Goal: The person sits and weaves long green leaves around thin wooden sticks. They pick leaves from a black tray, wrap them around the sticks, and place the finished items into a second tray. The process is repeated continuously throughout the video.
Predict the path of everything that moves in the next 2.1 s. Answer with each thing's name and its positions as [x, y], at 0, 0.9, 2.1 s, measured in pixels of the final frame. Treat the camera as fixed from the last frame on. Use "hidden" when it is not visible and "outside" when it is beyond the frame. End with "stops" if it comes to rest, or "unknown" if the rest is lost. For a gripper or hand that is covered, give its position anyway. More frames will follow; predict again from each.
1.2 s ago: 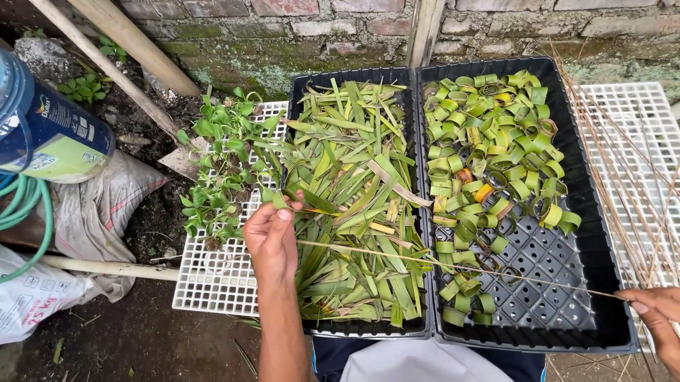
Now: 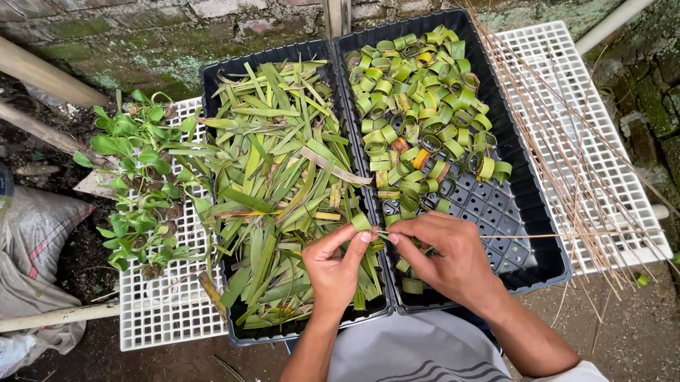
rolled green leaf strip: [361, 223] [373, 233] [377, 231]

